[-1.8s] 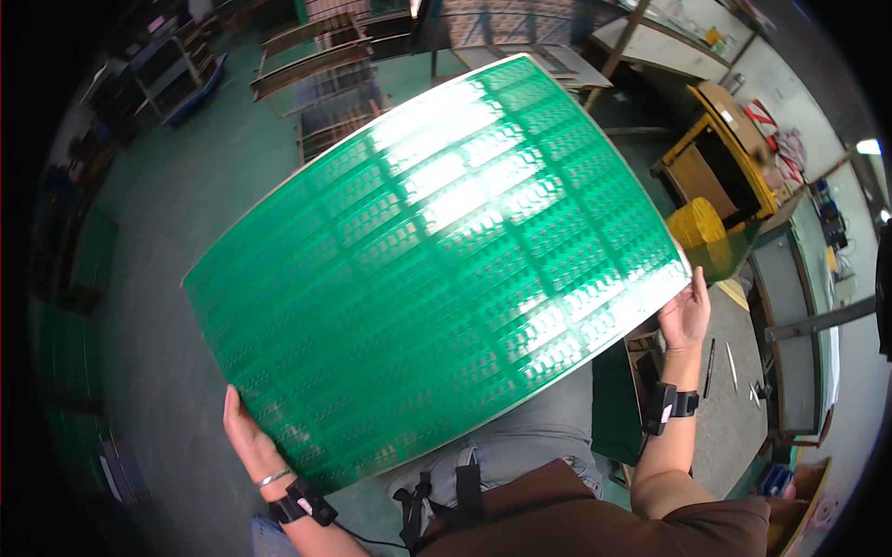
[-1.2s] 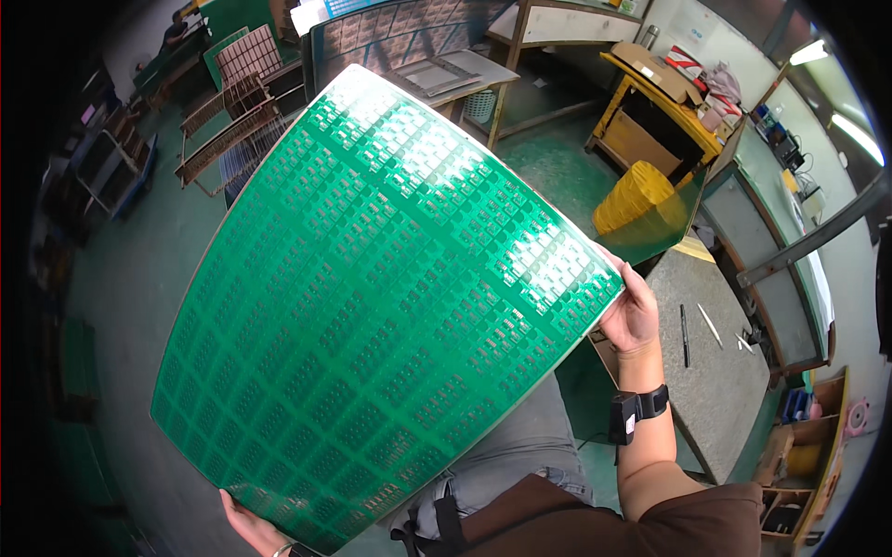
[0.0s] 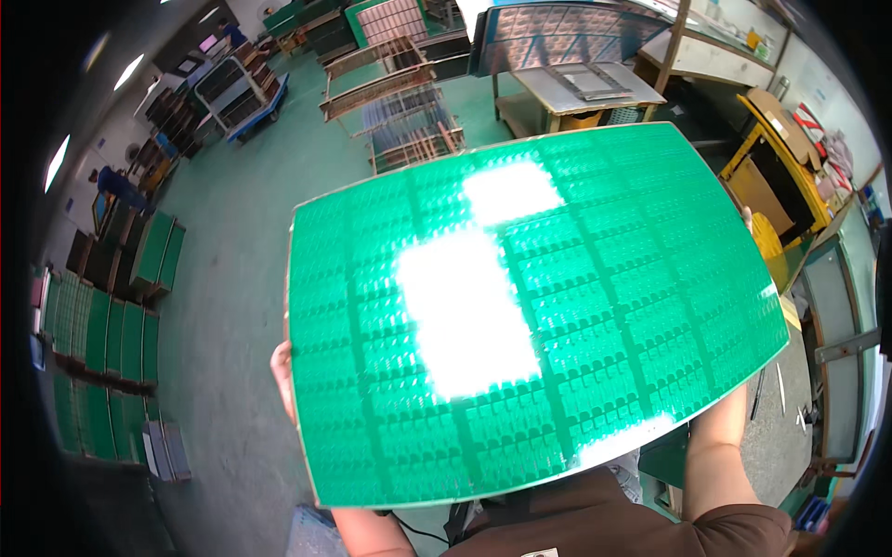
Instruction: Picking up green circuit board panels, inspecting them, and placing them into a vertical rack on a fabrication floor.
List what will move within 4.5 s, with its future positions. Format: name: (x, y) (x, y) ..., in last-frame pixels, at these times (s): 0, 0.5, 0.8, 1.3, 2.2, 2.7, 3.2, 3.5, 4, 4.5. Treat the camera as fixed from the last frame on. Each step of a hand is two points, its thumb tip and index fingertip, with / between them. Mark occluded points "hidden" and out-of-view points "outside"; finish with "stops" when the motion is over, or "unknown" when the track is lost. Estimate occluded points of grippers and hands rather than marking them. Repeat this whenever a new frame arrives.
green circuit board panel: (523, 313) (512, 327) (525, 322) (516, 271) (569, 141) (452, 198) (433, 233) (428, 223) (424, 236) (412, 247)
left hand: (288, 347)/(301, 323) (340, 355)/(335, 341) (345, 351)/(363, 322) (342, 371)/(340, 345) (442, 329)/(433, 315) (469, 344)/(469, 338) (467, 350)/(475, 342) (460, 347)/(468, 342) (455, 339)/(459, 338) (456, 341)/(451, 330)
right hand: (725, 186)/(711, 172) (685, 267)/(662, 255) (668, 280)/(646, 269) (760, 272)/(741, 251) (583, 351)/(610, 295) (470, 254)/(469, 216) (435, 239)/(428, 200) (429, 230)/(422, 192) (424, 236)/(422, 206) (446, 268)/(451, 253)

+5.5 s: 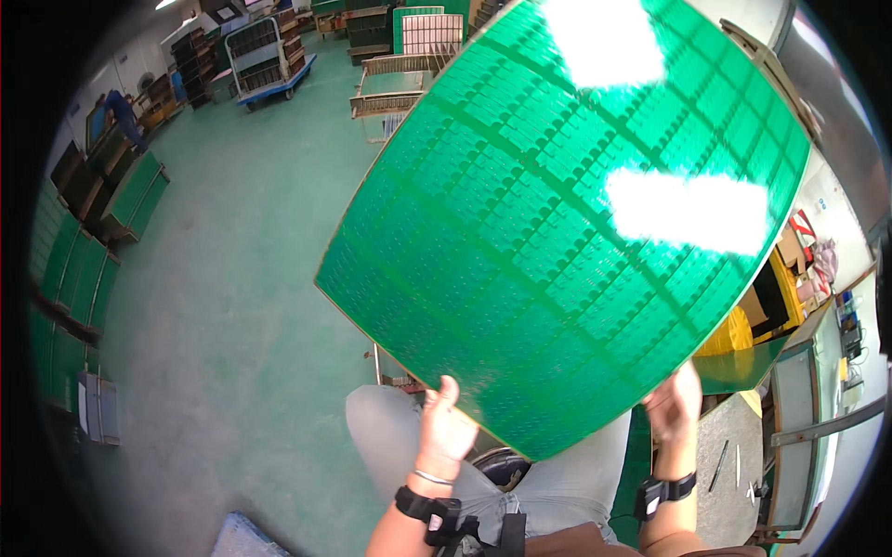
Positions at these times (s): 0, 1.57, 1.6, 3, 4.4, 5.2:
green circuit board panel: (564, 223) (483, 331) (483, 330) (515, 336) (576, 439) (534, 375)
left hand: (449, 377)/(452, 361) (267, 421)/(289, 404) (263, 423)/(285, 407) (250, 444)/(268, 439) (197, 375)/(203, 348) (363, 400)/(368, 364)
right hand: (681, 376)/(663, 340) (697, 369)/(687, 350) (697, 370)/(686, 349) (699, 377)/(672, 362) (750, 313)/(746, 293) (721, 365)/(712, 347)

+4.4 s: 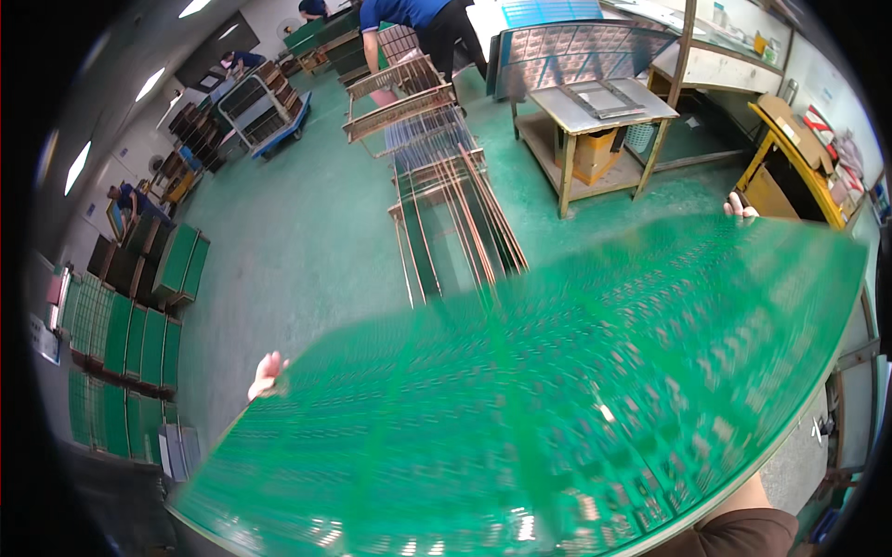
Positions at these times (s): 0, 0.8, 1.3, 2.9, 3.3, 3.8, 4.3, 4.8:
green circuit board panel: (544, 397) (539, 335) (535, 326) (519, 273) (512, 273) (559, 223) (523, 187) (470, 249)
left hand: (254, 387)/(256, 366) (369, 381)/(375, 353) (377, 386)/(382, 357) (343, 425)/(325, 403) (329, 441)/(320, 425) (368, 394)/(380, 390) (495, 338)/(508, 326) (500, 364)/(514, 357)
right hand: (762, 232)/(749, 211) (753, 298)/(740, 279) (752, 304)/(742, 288) (702, 333)/(695, 304) (658, 354)/(652, 316) (611, 404)/(609, 342) (550, 307)/(547, 282) (482, 291)/(475, 259)

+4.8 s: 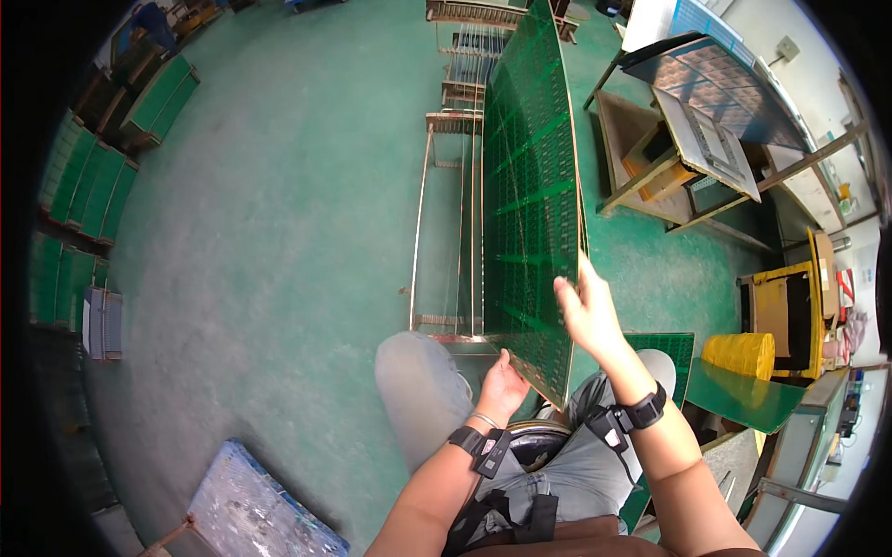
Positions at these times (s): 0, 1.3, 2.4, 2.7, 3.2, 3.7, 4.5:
green circuit board panel: (532, 209) (513, 209) (492, 221) (496, 226) hidden hidden hidden
green circuit board panel: hidden hidden hidden hidden (587, 193) (696, 241) (609, 337)
left hand: (504, 349)/(520, 345) (492, 345)/(497, 344) (492, 349)/(494, 337) (495, 351)/(496, 337) (512, 361)/(512, 360) (529, 363)/(534, 328) (444, 360)/(455, 346)
right hand: (562, 287)/(566, 242) (530, 237)/(535, 205) (497, 236)/(504, 220) (516, 259)/(528, 241) (655, 245)/(654, 247) (711, 420)/(705, 390) (733, 406)/(731, 390)

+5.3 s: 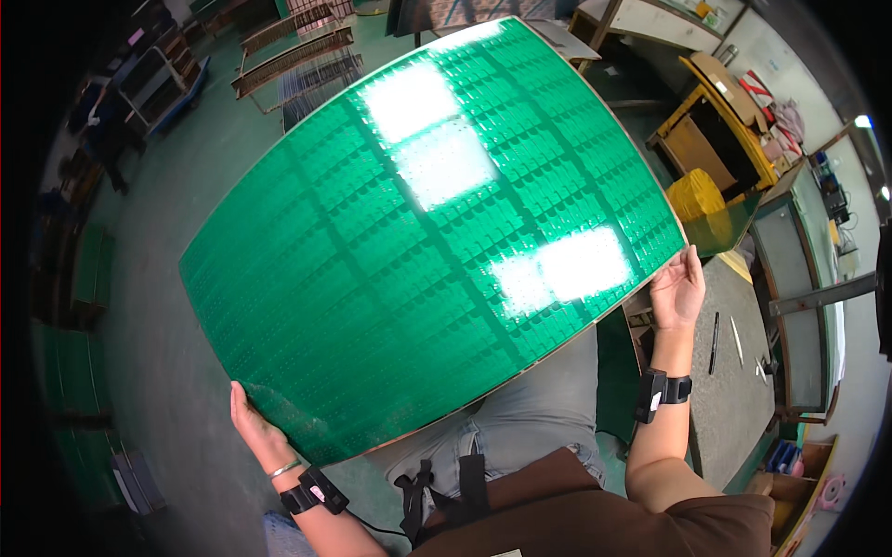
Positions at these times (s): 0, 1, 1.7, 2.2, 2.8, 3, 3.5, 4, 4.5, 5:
green circuit board panel: (432, 244) (401, 271) (408, 255) (374, 227) (434, 292) (450, 291) (432, 242) (434, 205) (444, 222) (477, 129)
left hand: (236, 379)/(246, 368) (216, 392)/(224, 383) (191, 408)/(204, 396) (182, 410)/(180, 393) (187, 360)/(201, 318) (228, 346)/(239, 308) (260, 363)/(248, 317) (233, 386)/(216, 363) (243, 418)/(227, 399) (305, 320)/(315, 307)
right hand: (693, 250)/(677, 227) (672, 244)/(649, 228) (654, 229)/(637, 253) (674, 183)/(666, 170) (709, 213)/(690, 195) (694, 258)/(673, 240) (691, 240)/(676, 227) (664, 259)/(659, 231) (614, 282)/(604, 239) (511, 370)/(524, 300)

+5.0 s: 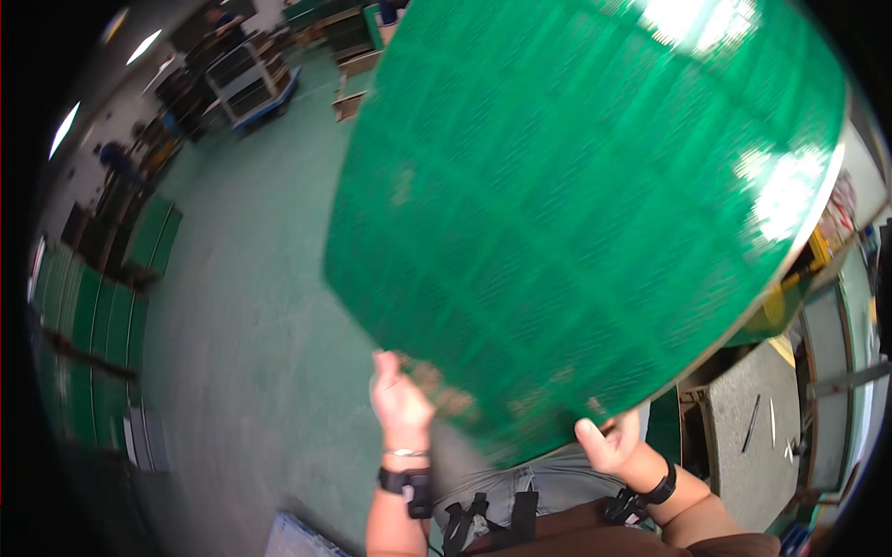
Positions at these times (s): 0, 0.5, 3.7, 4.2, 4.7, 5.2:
green circuit board panel: (578, 216) (500, 204) hidden hidden hidden hidden
green circuit board panel: hidden hidden hidden (517, 178) (480, 148) (437, 256)
left hand: (388, 356)/(399, 346) (483, 392)/(490, 382) (487, 385)/(493, 378) (492, 367)/(506, 360) (398, 348)/(413, 331) (291, 435)/(296, 414)
right hand: (582, 430)/(603, 374) (578, 279)/(577, 245) (477, 285)/(481, 282) (640, 216)/(624, 217) (611, 335)/(590, 310) (696, 261)/(690, 231)

